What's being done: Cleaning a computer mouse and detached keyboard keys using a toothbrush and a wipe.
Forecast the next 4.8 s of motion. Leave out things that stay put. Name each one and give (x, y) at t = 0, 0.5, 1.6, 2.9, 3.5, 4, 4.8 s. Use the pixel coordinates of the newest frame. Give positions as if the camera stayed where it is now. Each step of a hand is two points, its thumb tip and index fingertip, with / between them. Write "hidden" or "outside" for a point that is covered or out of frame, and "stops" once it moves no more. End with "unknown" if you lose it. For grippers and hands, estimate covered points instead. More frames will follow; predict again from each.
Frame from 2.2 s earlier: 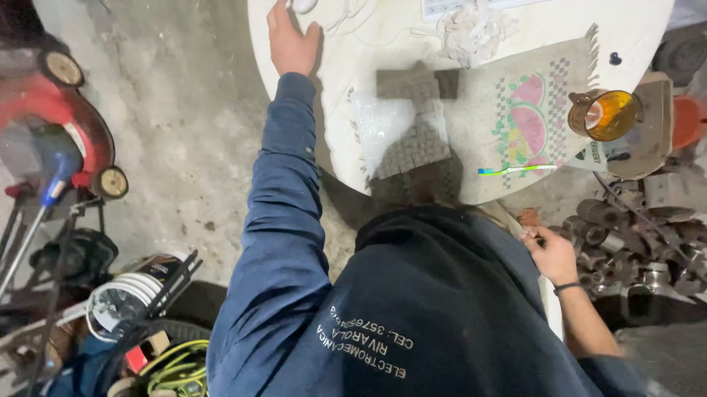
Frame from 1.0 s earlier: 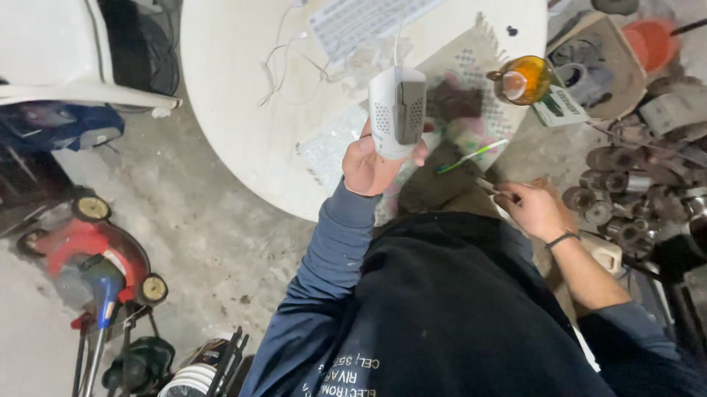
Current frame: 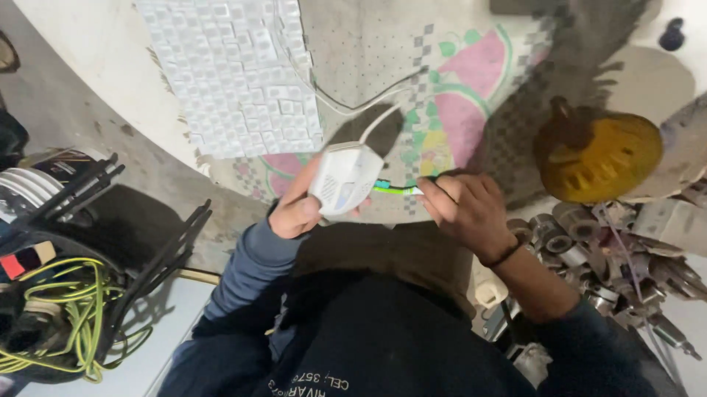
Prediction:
white wired computer mouse: (345, 179) (364, 245) (359, 307) (360, 321) (396, 342) (402, 341) (402, 340)
green and white toothbrush: (413, 191) (446, 298) (467, 332) (503, 331) outside outside outside
left hand: (311, 203)/(350, 150) (351, 296)/(362, 194) (314, 330)/(375, 273) (326, 356)/(371, 282) (362, 370)/(404, 301) (370, 370)/(405, 299) (370, 368)/(411, 299)
right hand: (423, 199)/(420, 184) (472, 262)/(473, 250) (476, 288)/(483, 278) (509, 305)/(508, 301) (423, 338)/(432, 345) (425, 339)/(435, 348) (421, 339)/(430, 344)

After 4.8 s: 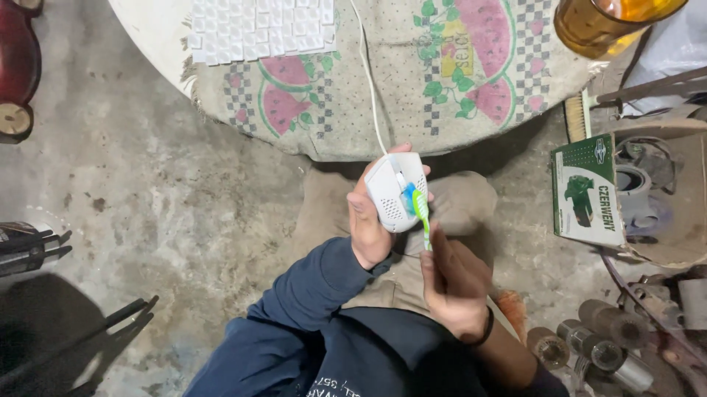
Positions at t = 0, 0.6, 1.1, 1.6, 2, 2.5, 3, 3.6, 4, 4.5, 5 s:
white wired computer mouse: (395, 192) (392, 192) (395, 194) (397, 197) (400, 204) (395, 203) (399, 207) (396, 208) (389, 210) (382, 211) (378, 211)
green and white toothbrush: (425, 227) (428, 229) (425, 215) (425, 229) (428, 208) (424, 228) (428, 222) (424, 223) (424, 221) (418, 239) (421, 218)
left hand: (351, 202)/(404, 149) (348, 203)/(395, 149) (352, 202)/(401, 152) (352, 194)/(411, 159) (358, 201)/(415, 164) (347, 199)/(408, 164) (359, 204)/(415, 166) (356, 202)/(409, 167) (343, 198)/(401, 168) (334, 194)/(403, 171) (332, 194)/(397, 178)
right hand: (427, 253)/(435, 222) (431, 253)/(437, 225) (429, 242)/(433, 211) (432, 259)/(432, 228) (432, 237)/(435, 206) (431, 259)/(432, 231) (436, 253)/(439, 220) (435, 257)/(440, 223) (439, 254)/(435, 221) (432, 270)/(429, 235) (433, 248)/(427, 225)

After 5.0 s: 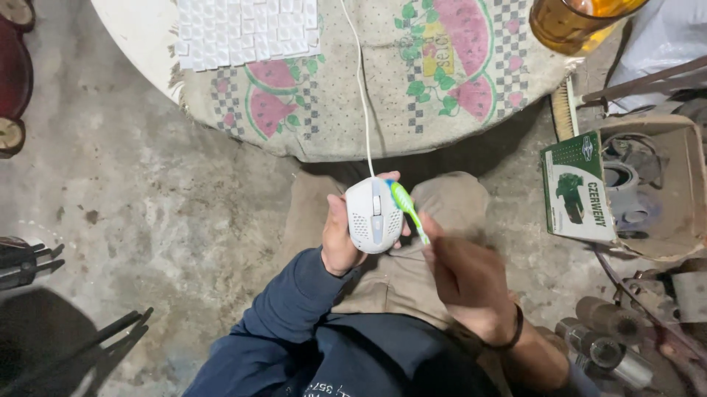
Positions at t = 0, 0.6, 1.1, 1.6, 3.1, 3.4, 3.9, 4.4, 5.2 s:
white wired computer mouse: (373, 214) (378, 216) (386, 218) (379, 222) (357, 204) (359, 204) (358, 205) (369, 206) (364, 207)
green and white toothbrush: (415, 218) (411, 231) (417, 208) (482, 209) (398, 263) (405, 263) (403, 266) (394, 267) (411, 263)
left hand: (327, 198)/(391, 181) (335, 197)/(398, 177) (344, 205)/(407, 184) (330, 191)/(399, 180) (307, 195)/(361, 155) (309, 196)/(363, 157) (308, 194)/(360, 156) (323, 194)/(377, 156) (317, 198)/(371, 157)
right hand: (428, 249)/(422, 225) (424, 256)/(417, 224) (429, 242)/(425, 208) (490, 241)/(488, 206) (414, 275)/(409, 257) (419, 275)/(415, 262) (415, 281)/(413, 261) (414, 283)/(410, 262) (428, 283)/(426, 288)

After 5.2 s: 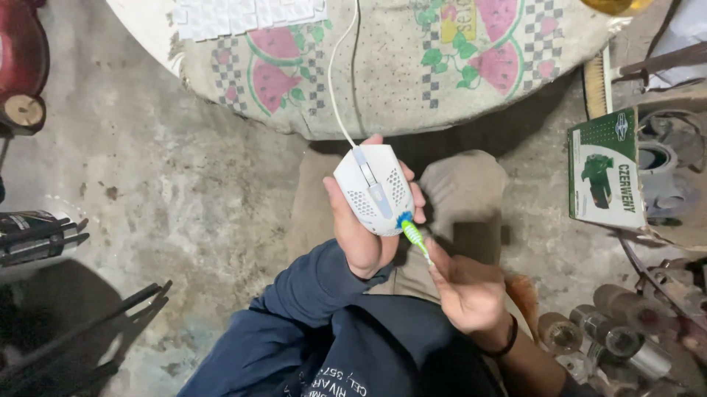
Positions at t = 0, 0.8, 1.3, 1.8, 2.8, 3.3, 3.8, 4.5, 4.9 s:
white wired computer mouse: (373, 189) (386, 202) (392, 198) (398, 196) (396, 202) (403, 204) (403, 203) (407, 208) (404, 211)
green and white toothbrush: (422, 247) (432, 244) (432, 238) (443, 267) (421, 247) (429, 229) (427, 232) (428, 215) (421, 249)
left hand: (324, 178)/(382, 134) (333, 191)/(393, 150) (343, 185)/(403, 151) (343, 185)/(406, 149) (354, 206)/(403, 160) (353, 211)/(402, 160) (355, 208)/(404, 160) (365, 218)/(411, 165) (360, 219)/(406, 164)
right hand: (439, 268)/(436, 273) (450, 266)/(442, 238) (452, 265)/(445, 235) (452, 289)/(450, 267) (443, 279)/(430, 244) (441, 259)/(434, 225) (443, 268)/(439, 232) (445, 247)/(438, 214) (444, 277)/(428, 245)

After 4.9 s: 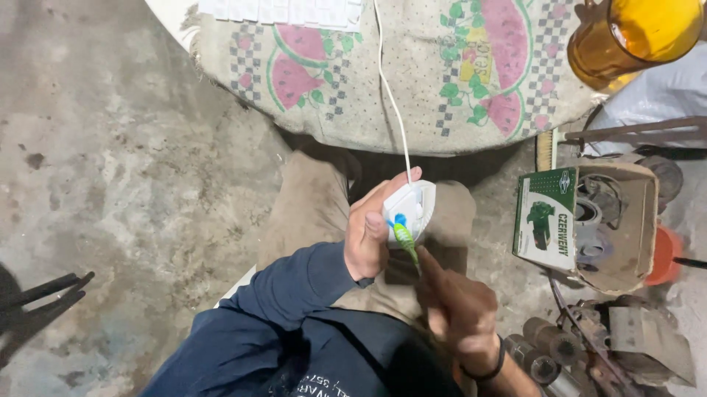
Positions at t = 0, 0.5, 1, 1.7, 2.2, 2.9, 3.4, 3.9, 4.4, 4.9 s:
white wired computer mouse: (410, 212) (418, 214) (417, 214) (424, 212) (412, 203) (411, 211) (407, 210) (396, 206) (399, 202) (391, 192)
green and white toothbrush: (412, 253) (424, 239) (436, 228) (429, 228) (424, 240) (427, 240) (428, 252) (414, 261) (427, 218) (410, 250)
left hand: (372, 213)/(411, 169) (381, 216)/(418, 172) (385, 218)/(419, 174) (389, 199)/(427, 169) (372, 194)/(410, 160) (375, 199)/(417, 165) (368, 203)/(407, 165) (358, 197)/(397, 160) (355, 181)/(407, 155) (347, 166)/(407, 146)
right hand: (429, 282)/(421, 249) (446, 271)/(437, 236) (460, 265)/(452, 230) (444, 257)/(441, 224) (428, 278)/(434, 240) (431, 263)/(436, 235) (439, 278)/(438, 246) (430, 294)/(424, 264) (434, 245)/(436, 216) (423, 277)/(423, 251)

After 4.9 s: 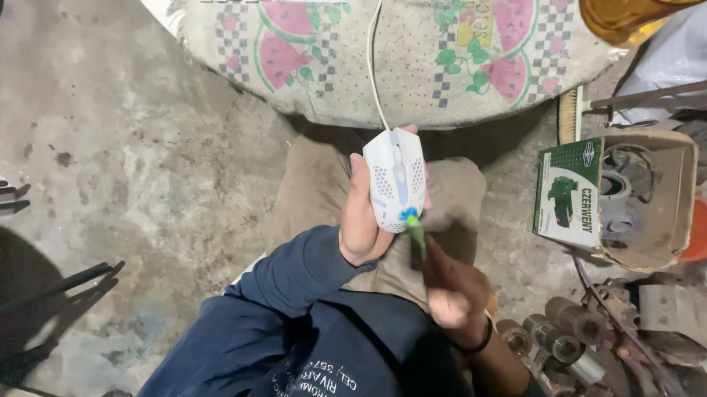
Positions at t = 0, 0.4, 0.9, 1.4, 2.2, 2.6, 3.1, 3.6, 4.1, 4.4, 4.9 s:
white wired computer mouse: (394, 180) (395, 177) (416, 184) (414, 180) (396, 222) (397, 207) (384, 198) (385, 200) (352, 172) (328, 155) (315, 134)
green and white toothbrush: (419, 238) (430, 228) (429, 227) (439, 220) (418, 247) (442, 245) (422, 247) (422, 204) (449, 96) (436, 55) (436, 55)
left hand: (348, 154)/(411, 131) (349, 147)/(416, 126) (376, 163)/(433, 136) (373, 156)/(426, 129) (363, 161)/(412, 165) (356, 160)/(394, 150) (345, 172)/(401, 154) (348, 175)/(402, 160) (313, 144)/(368, 125) (283, 128)/(343, 109) (271, 107)/(330, 97)
right hand: (433, 266)/(432, 240) (445, 259)/(440, 232) (438, 256)/(438, 234) (448, 250)/(447, 217) (423, 261)/(419, 238) (448, 266)/(442, 242) (426, 265)/(425, 243) (428, 227)/(427, 207) (463, 110)/(468, 91) outside outside

